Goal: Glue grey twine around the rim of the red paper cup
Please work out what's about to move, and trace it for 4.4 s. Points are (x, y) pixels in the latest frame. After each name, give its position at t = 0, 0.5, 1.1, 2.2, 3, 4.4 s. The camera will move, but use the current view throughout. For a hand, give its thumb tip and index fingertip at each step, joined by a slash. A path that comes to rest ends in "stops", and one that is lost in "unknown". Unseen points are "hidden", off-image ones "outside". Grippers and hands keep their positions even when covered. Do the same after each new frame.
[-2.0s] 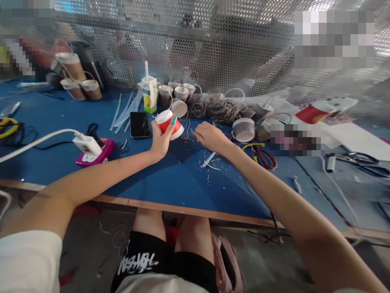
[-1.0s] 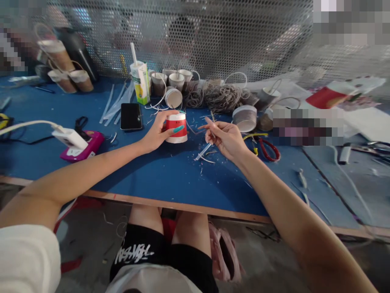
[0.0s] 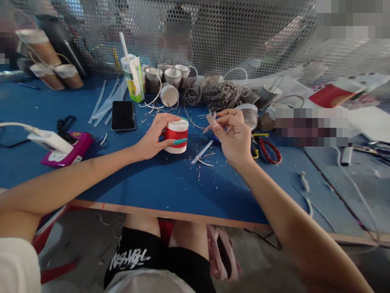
red paper cup: (177, 136) (180, 141) (182, 145) stops
strand of grey twine: (197, 126) (199, 133) (193, 139) stops
left hand: (176, 142)/(179, 120) (180, 146)/(185, 124) (178, 153)/(190, 123) (175, 146)/(189, 124) (175, 147)/(190, 127) (175, 146)/(190, 128)
right hand: (206, 121)/(211, 128) (215, 120)/(215, 139) (195, 134)/(201, 150) (192, 134)/(200, 151) stops

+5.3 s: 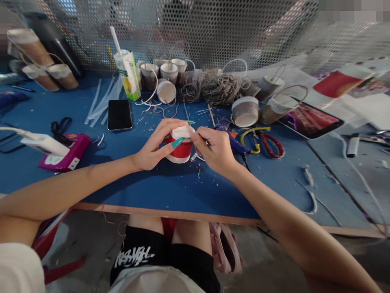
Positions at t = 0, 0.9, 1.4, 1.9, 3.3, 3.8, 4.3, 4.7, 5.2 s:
red paper cup: (180, 144) (180, 145) (180, 145) (179, 143) (166, 119) (172, 128) (177, 133) stops
blue hot glue gun: (228, 135) (228, 135) (228, 135) (228, 135) (230, 119) (244, 126) (233, 132) (232, 134) (230, 134)
strand of grey twine: (191, 138) (191, 140) (191, 140) (191, 141) (185, 119) (185, 121) (184, 123) stops
left hand: (175, 146)/(188, 126) (167, 145)/(188, 128) (173, 146)/(188, 128) (183, 155)/(185, 125) (170, 123)/(166, 107) (177, 133)/(173, 117) (184, 141)/(178, 123) stops
right hand: (189, 131)/(201, 149) (191, 131)/(204, 147) (191, 132)/(201, 148) (198, 132)/(197, 147) (235, 129)/(231, 109) (228, 121)/(220, 132) (210, 137)/(212, 151) (206, 140)/(212, 155) (205, 141)/(215, 156)

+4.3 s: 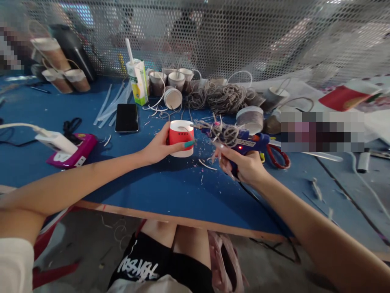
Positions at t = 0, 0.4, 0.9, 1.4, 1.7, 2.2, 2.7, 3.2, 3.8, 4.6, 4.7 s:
right hand: (214, 144)/(216, 157) (210, 146)/(215, 162) (209, 147)/(218, 163) (207, 147)/(222, 166) (207, 146)/(222, 166) (207, 146)/(225, 169) (208, 146)/(224, 166) (209, 146)/(225, 166) (210, 145)/(228, 167) (213, 146)/(229, 164) (213, 146)/(230, 164)

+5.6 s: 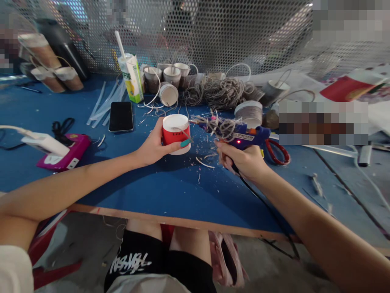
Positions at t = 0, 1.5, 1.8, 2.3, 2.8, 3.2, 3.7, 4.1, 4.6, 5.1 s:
blue hot glue gun: (235, 133) (221, 134) (215, 144) (219, 150) stops
strand of grey twine: (183, 130) (186, 138) (184, 133) (184, 133) (184, 133) (186, 131) (188, 131) (192, 133) stops
left hand: (184, 145)/(176, 123) (182, 149)/(180, 123) (178, 142)/(179, 120) (179, 141)/(178, 120) (179, 142)/(177, 121) (178, 141)/(176, 116) (181, 145)/(178, 116) (182, 148)/(179, 123) (172, 139)/(178, 123) (169, 139)/(179, 124)
right hand: (213, 142)/(229, 163) (213, 143)/(224, 135) (219, 152)/(223, 132) unknown

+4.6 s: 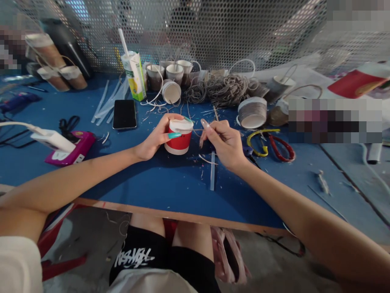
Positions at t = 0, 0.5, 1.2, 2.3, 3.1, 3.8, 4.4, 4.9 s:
strand of grey twine: (196, 131) (196, 131) (195, 135) (195, 137) (195, 137) (195, 139) stops
left hand: (175, 136)/(181, 119) (172, 136)/(182, 120) (186, 154)/(184, 119) (176, 140)/(182, 120) (176, 145)/(183, 120) (186, 156)/(185, 123) (185, 156)/(188, 124) (185, 157)/(190, 125)
right hand: (204, 125)/(203, 144) (201, 125)/(202, 144) (200, 127)/(201, 145) (198, 129)/(201, 146) stops

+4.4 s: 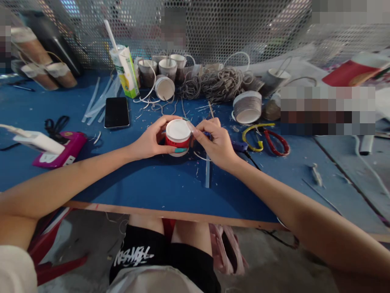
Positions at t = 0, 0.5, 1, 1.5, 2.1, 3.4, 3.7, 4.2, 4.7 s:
left hand: (179, 153)/(181, 120) (179, 154)/(183, 121) (179, 155)/(185, 121) (173, 144)/(184, 122) (171, 145)/(184, 122) (180, 158)/(186, 122) (180, 156)/(185, 122) stops

